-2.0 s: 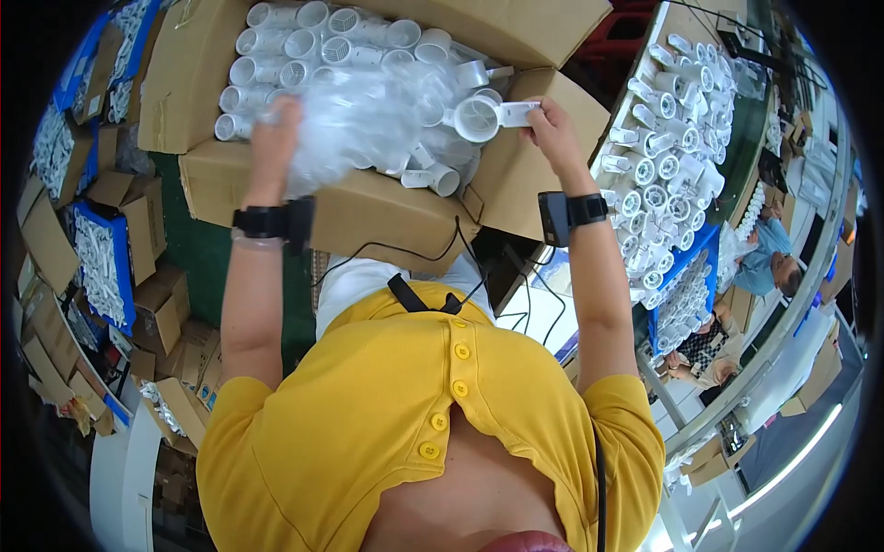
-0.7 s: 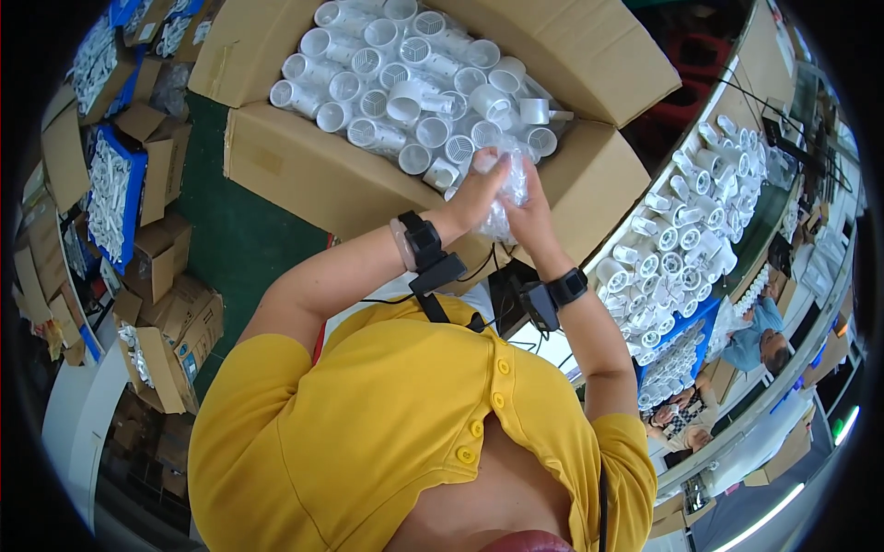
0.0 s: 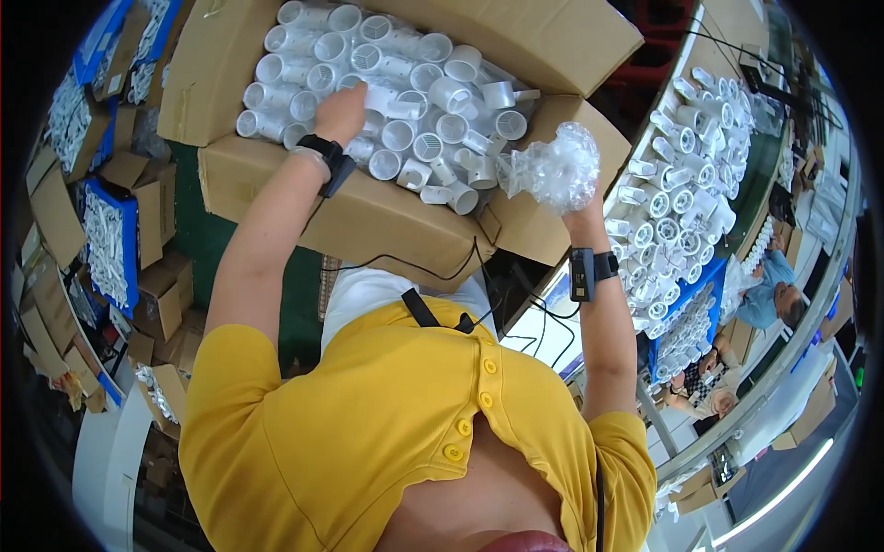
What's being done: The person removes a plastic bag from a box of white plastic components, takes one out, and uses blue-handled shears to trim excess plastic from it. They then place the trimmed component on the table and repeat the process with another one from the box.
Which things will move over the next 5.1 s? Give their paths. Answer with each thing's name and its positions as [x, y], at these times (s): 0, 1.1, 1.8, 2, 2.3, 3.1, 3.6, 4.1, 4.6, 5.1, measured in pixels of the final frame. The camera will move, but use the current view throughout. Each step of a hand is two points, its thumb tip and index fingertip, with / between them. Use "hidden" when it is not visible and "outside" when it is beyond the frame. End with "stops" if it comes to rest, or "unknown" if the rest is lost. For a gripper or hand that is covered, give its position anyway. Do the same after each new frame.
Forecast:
bunch of clear plastic bags: [557, 168] [554, 193] [511, 178] [508, 180] [499, 183] [439, 131] [471, 135] [475, 143] [521, 162] [630, 182]
white plastic fan housing: [403, 105] [456, 95] [455, 95] [455, 95] [455, 95] [455, 95] hidden hidden hidden hidden
white plastic fan housing: hidden [417, 107] [415, 104] [414, 101] [416, 105] [427, 119] [452, 117] [445, 110] [447, 139] [489, 85]
left hand: [360, 107]/[361, 84] [463, 123]/[453, 108] [431, 111]/[429, 95] [427, 109]/[428, 103] [403, 98]/[401, 95] [404, 113]/[403, 99] [404, 105]/[414, 89] [411, 120]/[403, 87] [407, 144]/[404, 123] [454, 104]/[448, 90]
right hand: [572, 162]/[568, 144] [572, 189]/[565, 171] [528, 176]/[531, 154] [525, 178]/[528, 155] [509, 182]/[508, 154] [440, 138]/[438, 110] [497, 121]/[486, 112] [492, 125]/[478, 119] [541, 147]/[525, 137] [660, 197]/[648, 171]

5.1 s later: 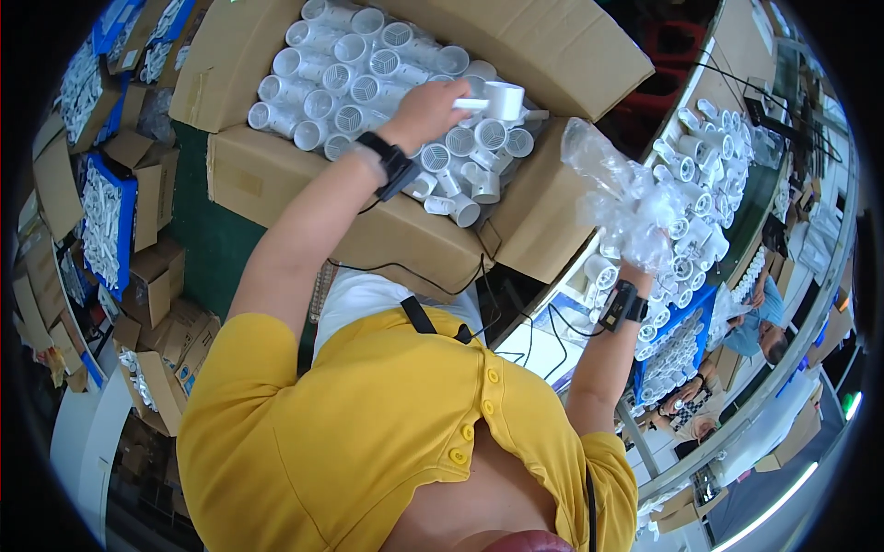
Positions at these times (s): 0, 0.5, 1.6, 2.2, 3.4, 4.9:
bunch of clear plastic bags: [628, 204] [584, 225] [559, 216] [554, 215] [478, 144] [533, 137]
white plastic fan housing: [500, 101] [542, 121] stops
white plastic fan housing: hidden hidden hidden [440, 111] [444, 81] [499, 104]
left hand: [464, 116]/[459, 102] [519, 125]/[526, 118] [441, 132]/[452, 116] [447, 112]/[435, 99] [429, 82]/[430, 75] [428, 91]/[433, 80]
right hand: [657, 220]/[647, 194] [611, 237]/[604, 216] [583, 220]/[581, 200] [576, 220]/[573, 200] [488, 152]/[493, 119] [520, 115]/[497, 106]

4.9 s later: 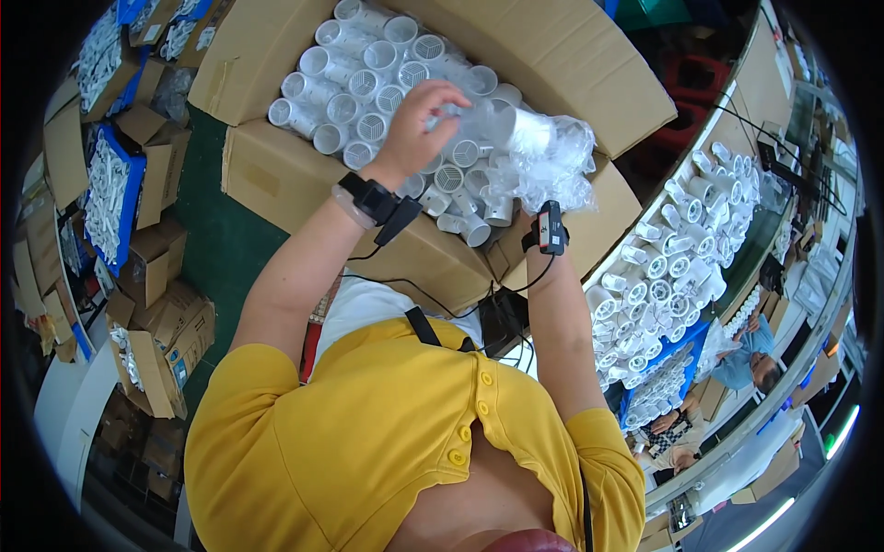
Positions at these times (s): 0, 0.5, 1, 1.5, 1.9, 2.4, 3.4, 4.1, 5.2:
bunch of clear plastic bags: [550, 166] [482, 157] [475, 146] [558, 213] [539, 223] [477, 128] [511, 110] [556, 185] [545, 188]
white plastic fan housing: [522, 131] [478, 125] hidden hidden hidden hidden hidden hidden hidden
white plastic fan housing: hidden hidden [478, 80] [481, 81] [480, 80] [460, 80] [465, 88] [476, 99] [476, 99]
white plastic fan housing: hidden hidden hidden hidden hidden hidden [433, 51] [433, 51] [448, 65]
left hand: [456, 113]/[462, 103] [470, 118]/[474, 122] [434, 105]/[427, 106] [464, 86]/[468, 77] [464, 87]/[464, 85] [433, 74]/[429, 74] [437, 90]/[434, 77] [430, 49]/[431, 34] [432, 43]/[426, 48]
right hand: [540, 143]/[518, 131] [511, 141]/[498, 132] [512, 134]/[495, 127] [594, 191]/[580, 175] [588, 230]/[575, 204] [484, 126]/[504, 96] [517, 116]/[532, 93] [567, 186]/[567, 171] [553, 197]/[560, 176]

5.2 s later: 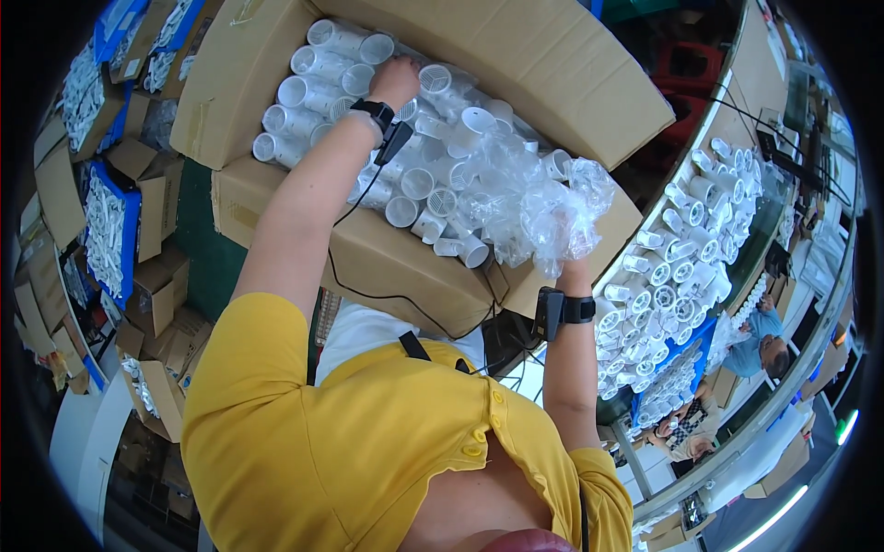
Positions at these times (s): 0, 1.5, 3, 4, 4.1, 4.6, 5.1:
bunch of clear plastic bags: [541, 207] [507, 230] [499, 273] [486, 299] [500, 270] [586, 201] hidden
left hand: [415, 59]/[410, 64] [498, 196]/[494, 183] [503, 248]/[512, 242] [537, 299]/[517, 278] [538, 291]/[515, 277] [533, 300]/[523, 279] [538, 300]/[538, 283]
right hand: [550, 217]/[556, 194] [538, 206]/[519, 193] [492, 300]/[553, 250] [488, 300]/[494, 294] [501, 277]/[506, 276] [574, 207]/[582, 213] [513, 237]/[507, 229]

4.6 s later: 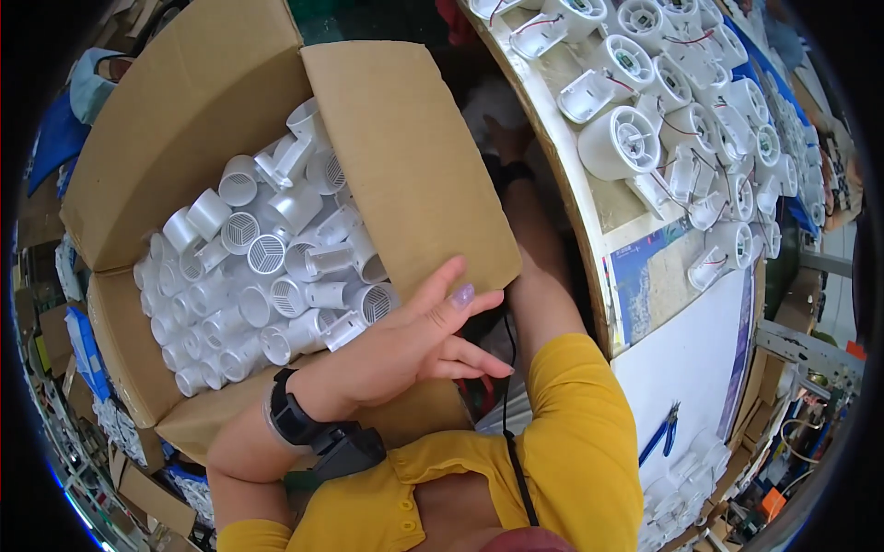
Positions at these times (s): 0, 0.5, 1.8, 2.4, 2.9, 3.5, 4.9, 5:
blue-handled shears: [664, 432] [664, 432] [664, 432] [664, 432] [664, 432] [662, 407] [675, 528] [675, 525]
white plastic fan housing: hidden hidden hidden hidden [322, 86] [532, 407] [686, 491] [688, 485]
left hand: [455, 283]/[457, 265] [461, 273]/[475, 244] unknown
right hand: [491, 127]/[510, 121] [471, 227]/[457, 228] outside outside [567, 498]/[579, 502] [646, 417]/[671, 409] [655, 527]/[683, 532] [659, 523]/[685, 529]

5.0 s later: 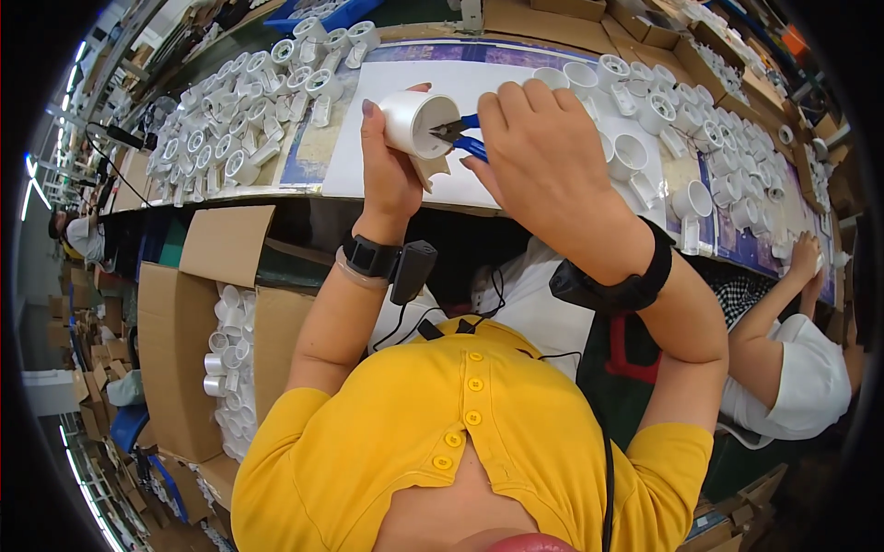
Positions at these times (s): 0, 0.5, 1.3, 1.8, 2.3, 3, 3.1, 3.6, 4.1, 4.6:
blue-handled shears: [461, 134] [425, 133] [401, 132] [393, 132] [402, 133] [479, 147] [462, 165] [499, 123] [600, 149] [621, 139]
white plastic fan housing: [418, 127] [401, 131] [381, 131] [373, 132] [383, 134] [402, 146] [431, 165] [505, 163] [532, 137] [554, 115]
left hand: [364, 106]/[427, 91] [343, 112]/[410, 92] [328, 121]/[387, 94] [321, 126]/[379, 96] [333, 114]/[382, 96] [355, 121]/[405, 112] [385, 132]/[436, 129] [470, 156]/[457, 141] [539, 159]/[502, 114] [541, 127]/[513, 102]
right hand: [486, 157]/[497, 113] [472, 142]/[476, 126] [442, 136]/[443, 125] [435, 136]/[433, 128] [433, 142]/[436, 124] [464, 185]/[484, 145] [448, 195]/[469, 149] [497, 157]/[526, 125] [586, 176]/[623, 153] [604, 153]/[631, 137]

